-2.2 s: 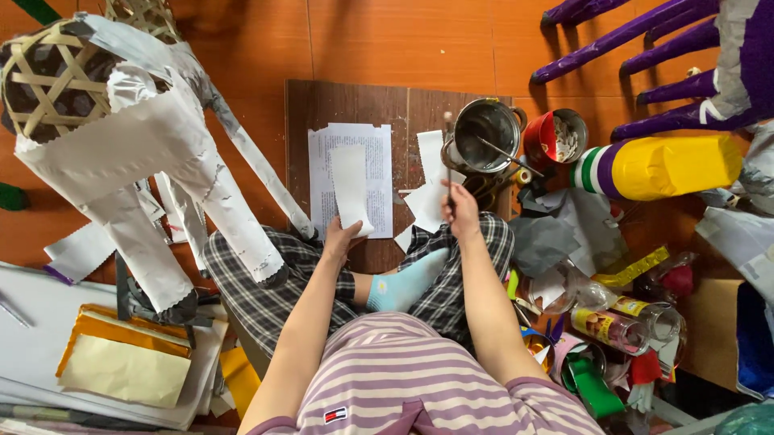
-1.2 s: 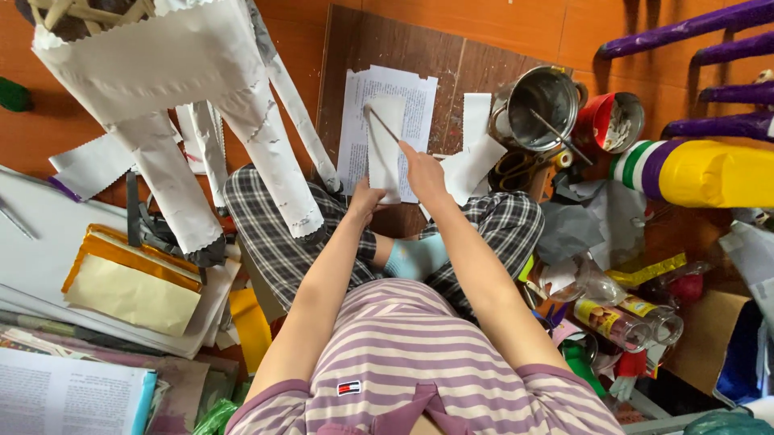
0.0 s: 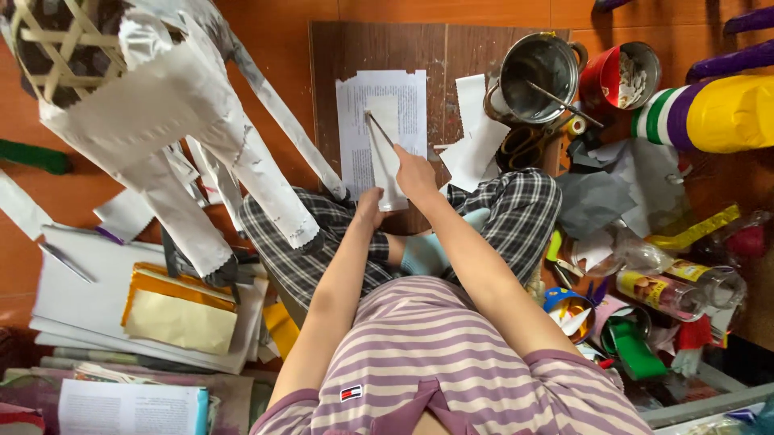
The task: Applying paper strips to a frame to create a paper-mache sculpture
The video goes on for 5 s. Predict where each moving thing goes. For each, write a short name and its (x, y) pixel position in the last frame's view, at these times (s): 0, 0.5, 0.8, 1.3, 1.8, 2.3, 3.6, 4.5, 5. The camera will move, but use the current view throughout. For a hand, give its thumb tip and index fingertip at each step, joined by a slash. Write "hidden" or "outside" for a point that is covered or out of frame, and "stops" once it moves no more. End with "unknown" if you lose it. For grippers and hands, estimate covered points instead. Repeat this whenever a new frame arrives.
thin glue stick: (382, 132) (410, 134) (442, 169) (453, 144) (491, 131) (532, 117) stops
white paper strip: (386, 152) (387, 156) (392, 155) (399, 158) (399, 162) (403, 163) (61, 99) (114, 80) (134, 70)
left hand: (384, 187)/(380, 189) (387, 189)/(382, 190) (391, 188)/(386, 186) (395, 189)/(395, 178) (395, 191)/(397, 183) (390, 187)/(378, 170) outside (52, 142)/(20, 96) (71, 126)/(55, 87)
right hand: (405, 168)/(396, 149) (424, 169)/(425, 155) (450, 186)/(443, 173) (472, 173)/(464, 165) (417, 204)/(413, 207) (415, 183)/(416, 184) (170, 22)/outside (213, 42)/(190, 23) (222, 52)/(198, 15)

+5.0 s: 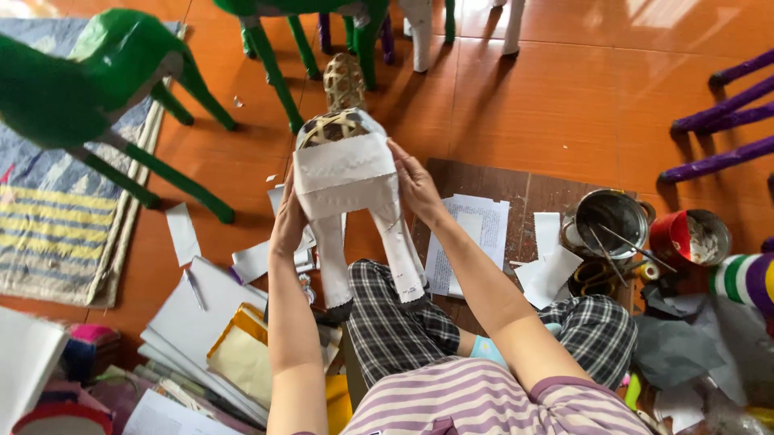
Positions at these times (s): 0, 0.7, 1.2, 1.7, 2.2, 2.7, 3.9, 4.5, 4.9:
thin glue stick: (608, 256) (608, 256) (608, 256) (608, 256) (608, 256) (608, 256) (608, 256) (608, 256) (606, 236)
white paper strip: (343, 161) (341, 154) (330, 148) stops
white paper strip: (550, 275) (550, 275) (550, 275) (550, 275) (544, 262) (478, 241) (465, 269) (470, 266) (474, 264)
white paper strip: (547, 233) (547, 233) (547, 233) (547, 233) (543, 221) (513, 221) (507, 230) (551, 268) (551, 266)
paper-covered bamboo horse frame: (346, 173) (341, 168) (332, 162) stops
left hand: (293, 184)/(291, 163) (310, 194)/(320, 187) (382, 286)/(384, 276) (429, 259)/(437, 254) (433, 263)/(444, 261) (435, 253)/(449, 262) (443, 287)/(442, 284) (452, 283)/(449, 278) (460, 277)/(453, 277)
right hand: (395, 159)/(388, 139) (399, 165)/(394, 139) (469, 273)/(472, 263) (525, 227)/(529, 229) (535, 225)/(531, 227) (483, 251)/(481, 247) (514, 241)/(513, 242) (531, 276)/(543, 277) (591, 249)/(602, 251)

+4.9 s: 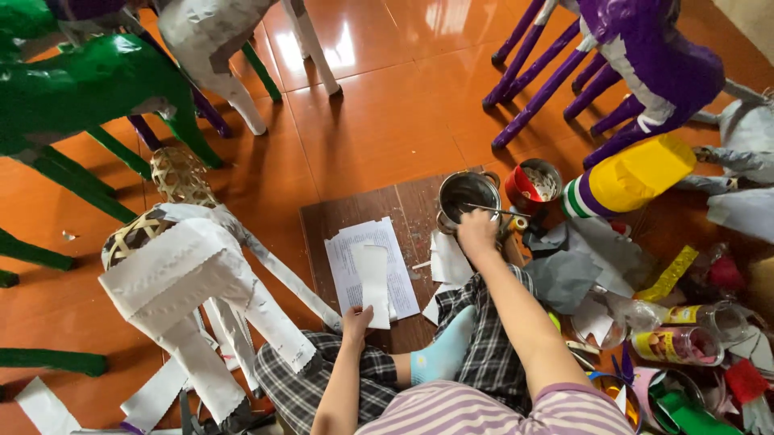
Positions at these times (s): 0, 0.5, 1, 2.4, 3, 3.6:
thin glue stick: (467, 211) (463, 222) (450, 228) (384, 265) (386, 276) (397, 321)
white paper strip: (374, 286) (372, 279) (367, 278) (366, 280) (370, 279) (372, 271)
left hand: (370, 304)/(365, 307) (359, 299)/(362, 298) (364, 294)/(360, 301) (368, 302)/(356, 303) (375, 301)/(367, 302) (372, 294)/(374, 287)
right hand: (458, 228)/(466, 225) (477, 238)/(474, 231) (456, 248)/(448, 247) (407, 292)/(397, 279) (406, 302)/(399, 287) (431, 338)/(418, 331)

